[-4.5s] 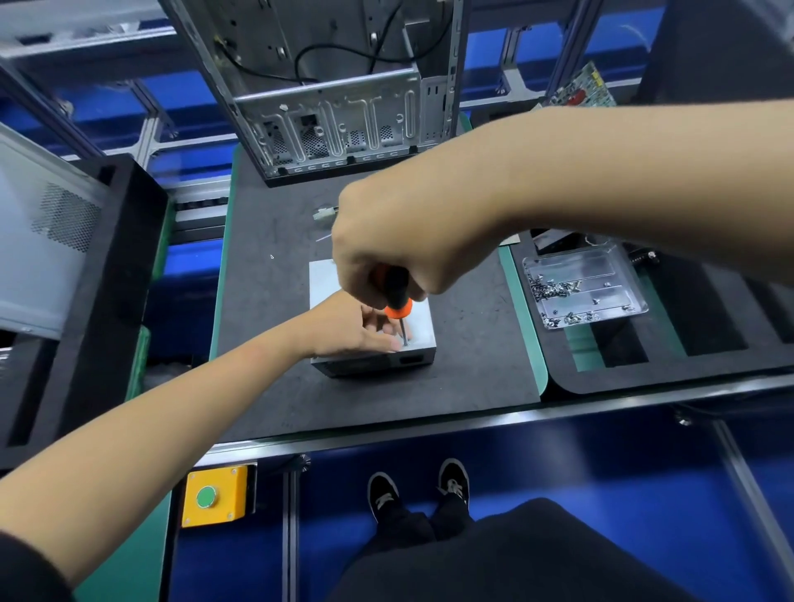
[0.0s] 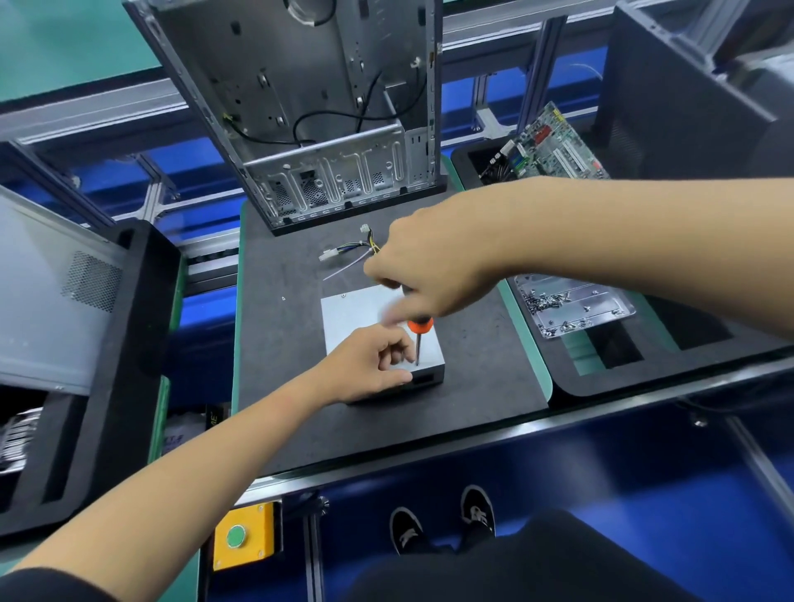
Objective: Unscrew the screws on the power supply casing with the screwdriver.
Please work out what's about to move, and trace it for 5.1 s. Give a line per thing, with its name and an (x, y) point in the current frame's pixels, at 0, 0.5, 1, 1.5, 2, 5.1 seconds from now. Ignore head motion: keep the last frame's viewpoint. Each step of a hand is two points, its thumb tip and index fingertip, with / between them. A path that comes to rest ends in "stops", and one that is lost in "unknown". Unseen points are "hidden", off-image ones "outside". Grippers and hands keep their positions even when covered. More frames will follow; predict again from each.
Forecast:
orange and black screwdriver: hidden hidden (418, 318) (436, 301) (424, 315) (416, 327)

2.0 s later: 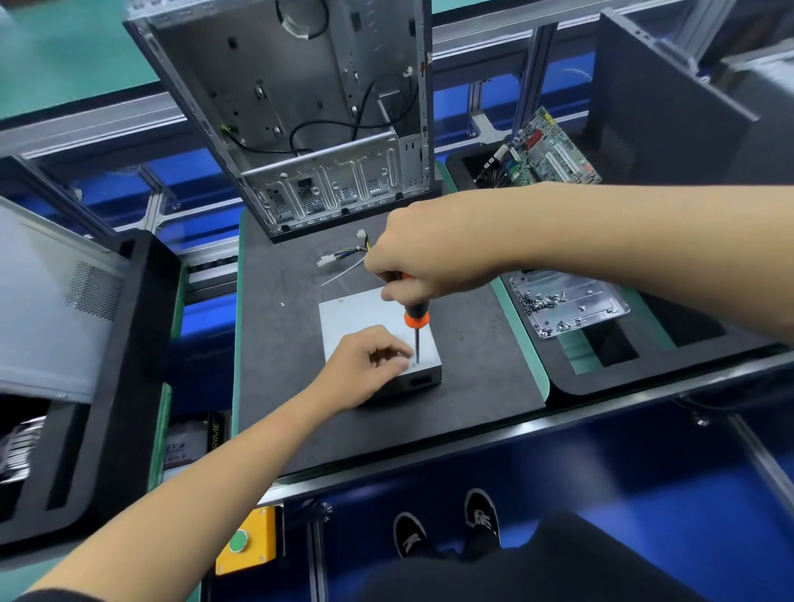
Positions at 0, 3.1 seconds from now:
right hand: (381, 283)/(408, 269) (371, 318)/(393, 297)

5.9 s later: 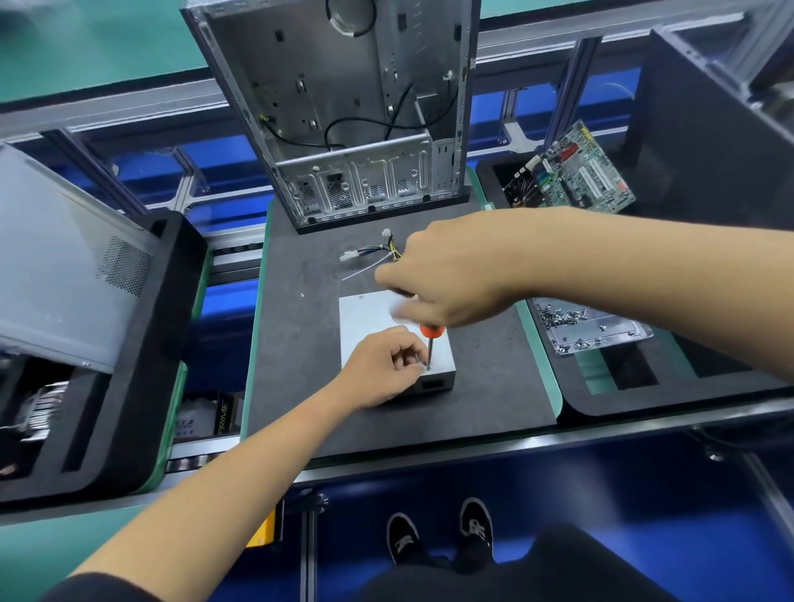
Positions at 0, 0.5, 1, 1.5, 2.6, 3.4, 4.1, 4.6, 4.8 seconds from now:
orange and black screwdriver: (432, 328) (419, 311) (422, 323) (436, 298) (351, 239) stops
left hand: (416, 365)/(425, 364) (416, 366)/(427, 362) (414, 370)/(420, 366) (413, 373)/(432, 369) (352, 292)/(360, 290) stops
right hand: (397, 300)/(417, 287) (398, 336)/(396, 314) (425, 313)/(408, 307) (423, 267)/(430, 259) (337, 209)/(344, 205) (334, 207)/(346, 202) (328, 223)/(338, 214) (313, 190)/(328, 193) (320, 208)/(355, 201)

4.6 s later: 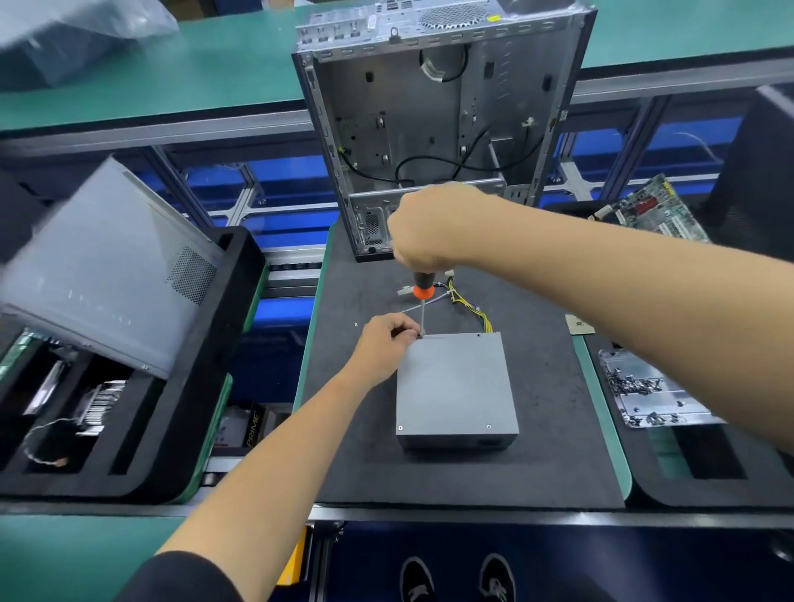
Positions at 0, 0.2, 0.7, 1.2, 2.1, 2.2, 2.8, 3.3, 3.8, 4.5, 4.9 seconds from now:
right hand: (397, 234)/(415, 240) (402, 252)/(439, 249) (405, 273)/(395, 283) (407, 266)/(402, 262) (385, 267)/(400, 268) (383, 236)/(426, 243) (388, 239)/(426, 241) (377, 260)/(404, 255) (383, 255)/(406, 253) (398, 251)/(402, 248) (401, 241)/(418, 246)

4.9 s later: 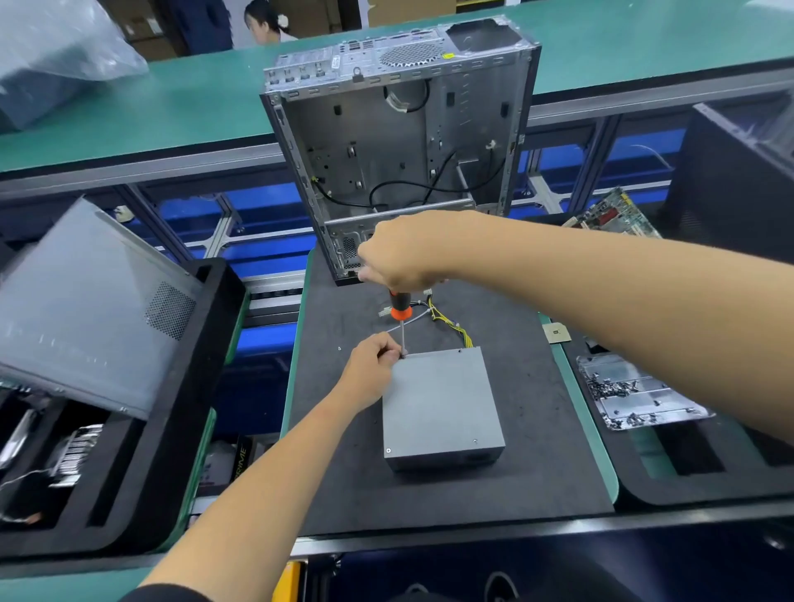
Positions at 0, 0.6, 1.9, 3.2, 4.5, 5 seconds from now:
orange and black screwdriver: (401, 307) (394, 308) (395, 308) (423, 303) (403, 305) (403, 304)
right hand: (375, 266)/(393, 269) (364, 278)/(391, 276) (363, 269)/(380, 268) (397, 273)/(410, 266) (388, 271)/(400, 268) (369, 271)/(398, 275)

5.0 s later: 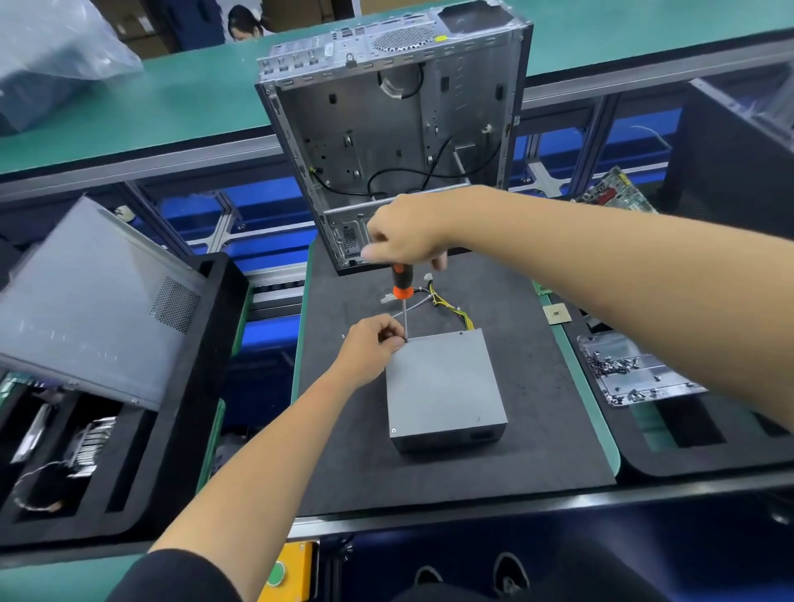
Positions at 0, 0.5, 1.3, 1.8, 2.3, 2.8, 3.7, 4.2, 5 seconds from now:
right hand: (369, 254)/(397, 257) (362, 269)/(392, 263) (391, 271)/(372, 262) (377, 273)/(368, 270) (362, 262)/(393, 261) (369, 248)/(391, 253) (392, 280)/(374, 271) (365, 268)/(397, 264) (372, 273)/(384, 261)

